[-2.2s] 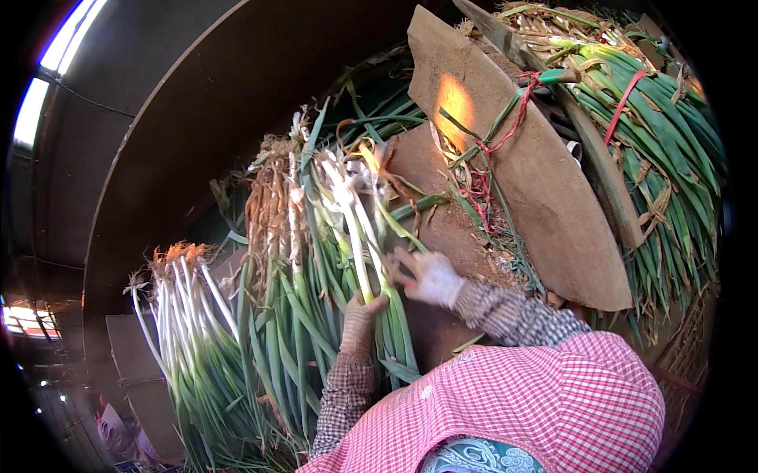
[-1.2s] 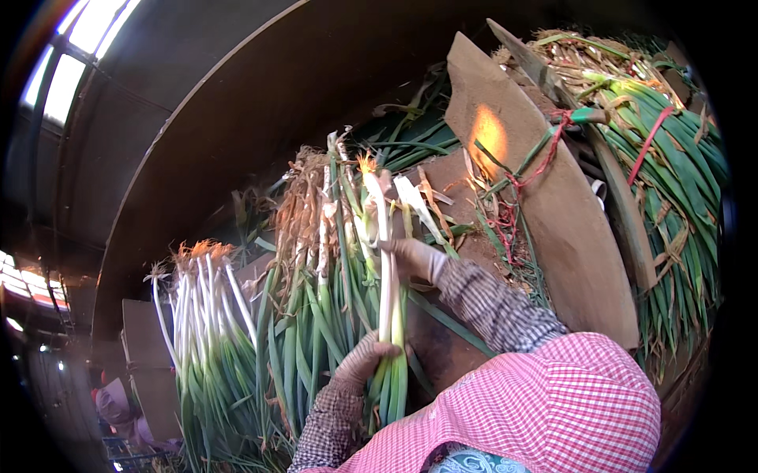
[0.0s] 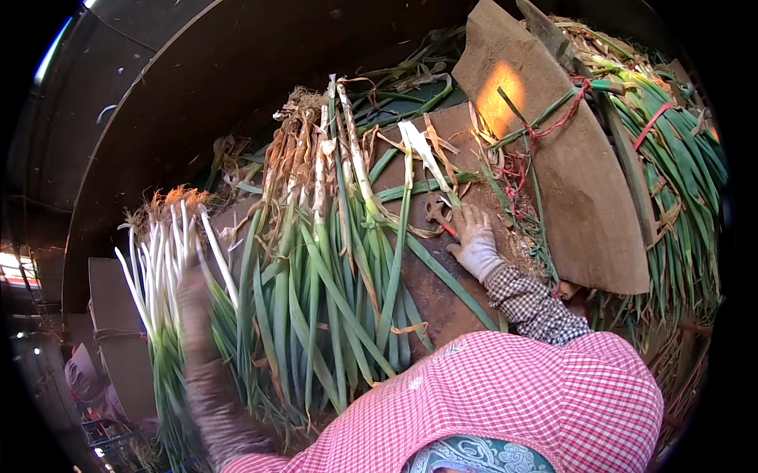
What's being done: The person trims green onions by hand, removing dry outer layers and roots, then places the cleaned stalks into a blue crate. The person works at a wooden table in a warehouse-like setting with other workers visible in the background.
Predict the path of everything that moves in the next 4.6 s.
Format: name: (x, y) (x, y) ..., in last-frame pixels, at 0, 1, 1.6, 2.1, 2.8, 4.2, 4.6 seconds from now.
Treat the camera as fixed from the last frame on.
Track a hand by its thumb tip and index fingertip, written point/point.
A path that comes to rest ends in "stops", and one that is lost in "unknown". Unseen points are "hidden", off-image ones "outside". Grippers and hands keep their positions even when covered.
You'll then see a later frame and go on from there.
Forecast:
red-handled metal peeling tool: (441, 218) (453, 284) (387, 159) (404, 158) (436, 224) (402, 211) (401, 231)
pair of green onions: (374, 215) (399, 241) (389, 267) (399, 268) (381, 201) (343, 209) (367, 223)
left hand: (206, 264)/(210, 249) (405, 244)/(387, 237) (389, 279)/(378, 262) (406, 285)/(397, 265) (391, 204)/(381, 198) (332, 205)/(352, 208) (349, 210)/(349, 203)
right hand: (447, 249)/(454, 209) (463, 303)/(452, 263) (387, 165)/(400, 159) (394, 162)/(410, 156) (441, 231)/(429, 205) (408, 245)/(394, 210) (412, 265)/(395, 232)

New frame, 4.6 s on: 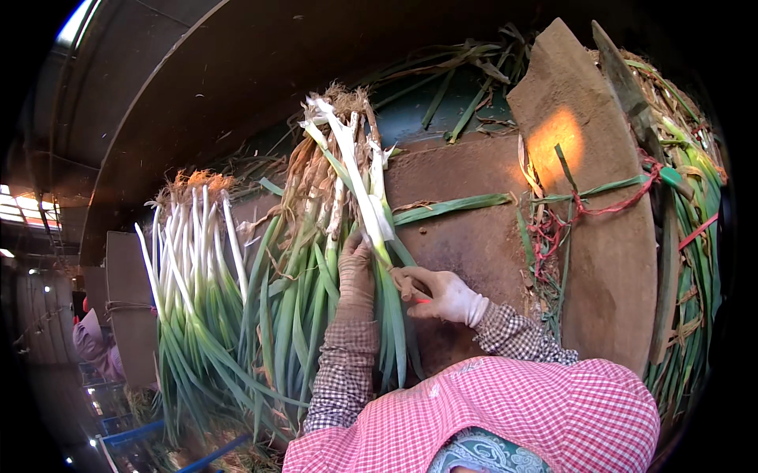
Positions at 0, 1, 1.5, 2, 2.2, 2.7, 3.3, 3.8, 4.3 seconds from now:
red-handled metal peeling tool: (406, 287) (438, 230) (429, 252) (397, 236) (394, 207) (403, 252) (414, 312) (414, 298) (464, 302)
pair of green onions: (379, 251) (391, 195) (369, 216) (379, 295) (372, 315) (356, 369) (199, 435) (161, 310) hidden
pair of green onions: hidden hidden hidden hidden hidden hidden hidden (348, 253) (354, 287)
left hand: (362, 236)/(364, 227) (405, 190)/(386, 182) (376, 225)/(358, 210) (387, 302)/(382, 284) (378, 326)/(383, 302) (359, 392)/(366, 359) (206, 452)/(191, 417) (163, 311)/(144, 302) (358, 294)/(352, 280)
right hand: (414, 313)/(404, 273) (433, 256)/(441, 223) (424, 276)/(429, 243) (395, 247)/(400, 223) (391, 225)/(402, 199) (353, 163)/(340, 174) (406, 42)/(403, 54) (443, 299)/(453, 262) (471, 303)/(472, 271)

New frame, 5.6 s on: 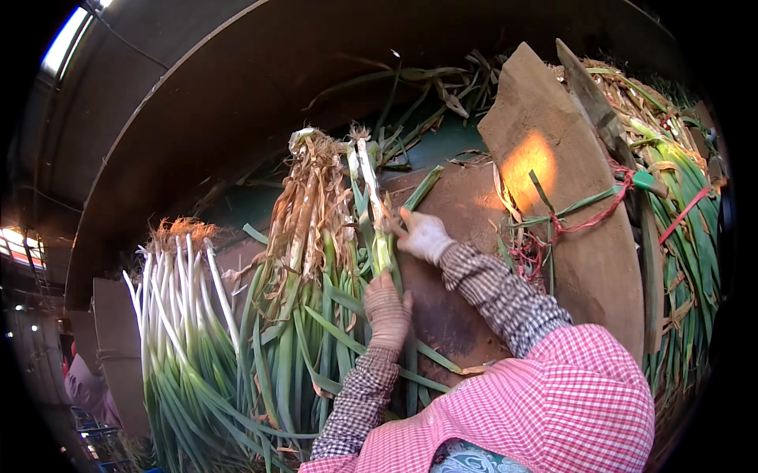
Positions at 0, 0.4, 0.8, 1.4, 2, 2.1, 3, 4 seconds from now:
red-handled metal peeling tool: (394, 225) (427, 317) (432, 324) (381, 291) (390, 268) (384, 255) (415, 331) (438, 358)
pair of green onions: (383, 260) (364, 273) (280, 242) (329, 276) (362, 307) (363, 328) (380, 328) (325, 425)
left hand: (406, 296)/(385, 271) (373, 281)/(364, 264) (304, 255)/(298, 247) (348, 280)/(341, 274) (375, 318)/(362, 308) (377, 341)/(367, 331) (391, 339)/(380, 325) (338, 439)/(342, 411)
right hand: (394, 235)/(406, 217) (431, 333)/(422, 300) (428, 326)/(425, 301) (386, 302)/(389, 282) (388, 278)/(394, 258) (386, 269)/(392, 248) (405, 345)/(405, 325) (465, 48)/(452, 55)

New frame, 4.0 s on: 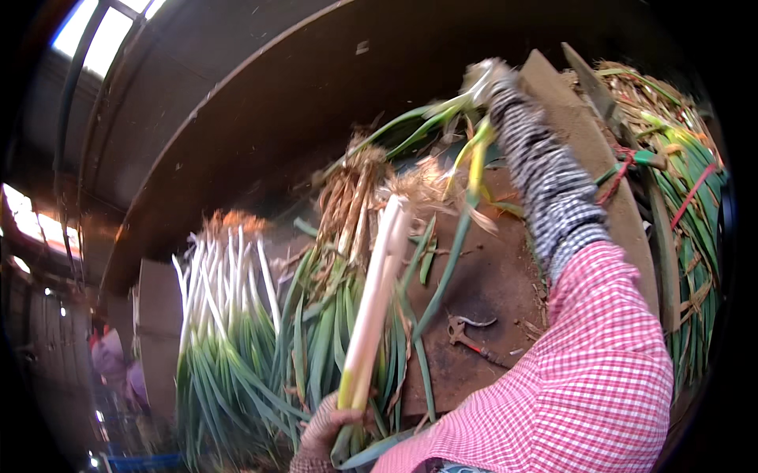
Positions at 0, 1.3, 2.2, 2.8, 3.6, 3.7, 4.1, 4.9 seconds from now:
red-handled metal peeling tool: (463, 335) (473, 331) (473, 324) (457, 244) (438, 258) (435, 244) (450, 245) (485, 244)
pair of green onions: (353, 390) (185, 332) hidden hidden hidden hidden hidden hidden
single green onion: hidden (395, 314) (432, 288) (436, 287) (419, 318) (420, 315) (406, 332) (174, 356)
left hand: (363, 406)/(370, 385) (238, 289)/(236, 273) (433, 316)/(426, 297) (437, 320)/(427, 297) (429, 322)/(428, 319) (428, 323)/(424, 318) (416, 336)/(411, 322) (187, 362)/(171, 345)
right hand: (481, 61)/(472, 69) (479, 352)/(488, 315) (475, 340)/(482, 298) (460, 258)/(469, 230) (440, 277)/(447, 248) (439, 260)/(446, 238) (441, 245)/(459, 224) (458, 167)/(467, 142)

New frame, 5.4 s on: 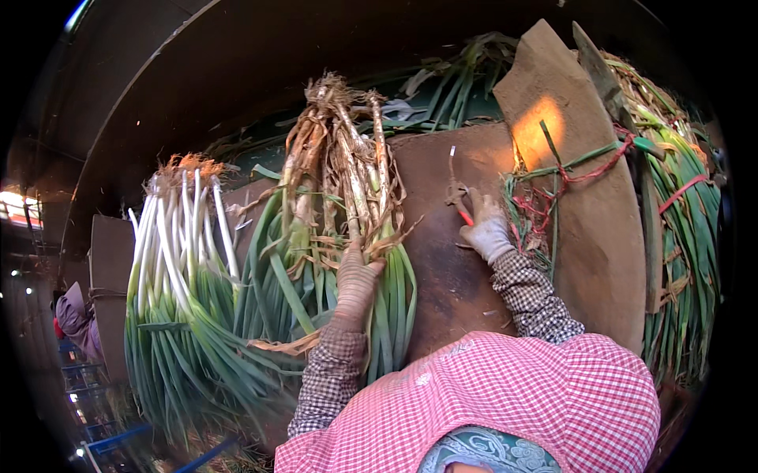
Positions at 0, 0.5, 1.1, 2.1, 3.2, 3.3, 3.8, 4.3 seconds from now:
red-handled metal peeling tool: (458, 201) (412, 296) (383, 162) (423, 292) (442, 291) (436, 302) (408, 292) (379, 181)
pair of green onions: (385, 242) (385, 242) (377, 223) (313, 228) (357, 209) (383, 236) (358, 257) (359, 246)
left hand: (382, 259)/(362, 238) (366, 255)/(345, 237) (392, 249)/(378, 223) (332, 227)/(329, 219) (371, 211)/(363, 215) (395, 237)/(395, 239) (373, 255)/(364, 241) (371, 251)/(355, 240)
right hand: (464, 228)/(469, 190) (425, 313)/(420, 272) (385, 169)/(392, 152) (438, 309)/(428, 276) (449, 309)/(450, 268) (444, 320)/(443, 281) (419, 307)/(414, 280) (381, 199)/(388, 181)

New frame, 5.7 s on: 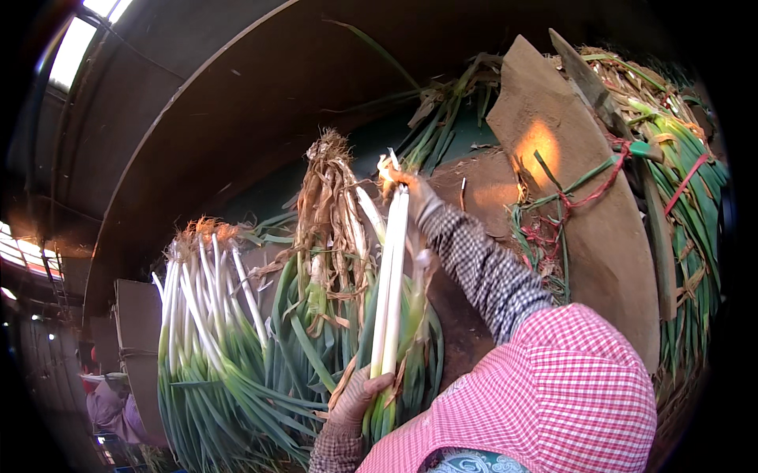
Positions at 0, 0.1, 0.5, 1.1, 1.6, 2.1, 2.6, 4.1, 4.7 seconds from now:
red-handled metal peeling tool: hidden hidden (473, 256) (473, 256) (473, 256) (477, 248) (457, 308) (416, 278) (410, 336)
pair of green onions: (383, 369) (373, 369) (339, 370) (280, 371) (110, 362) (166, 353) hidden hidden hidden
single green onion: hidden hidden (383, 277) (383, 277) (383, 277) (383, 277) (397, 288) (390, 331) (364, 299)
left hand: (389, 377)/(395, 367) (381, 377)/(389, 360) (358, 371)/(363, 364) (297, 359)/(308, 338) (119, 356)/(114, 354) (242, 315)/(241, 305) (413, 291)/(390, 285) (405, 334)/(395, 320) (379, 310)/(354, 303)
right hand: (387, 172)/(379, 178) (381, 162)/(375, 165) (402, 115)/(407, 114) (357, 227)/(348, 224) (482, 205)/(485, 184) (474, 266)/(485, 228) (461, 313)/(456, 286) (426, 301)/(417, 273) (423, 347)/(415, 316)

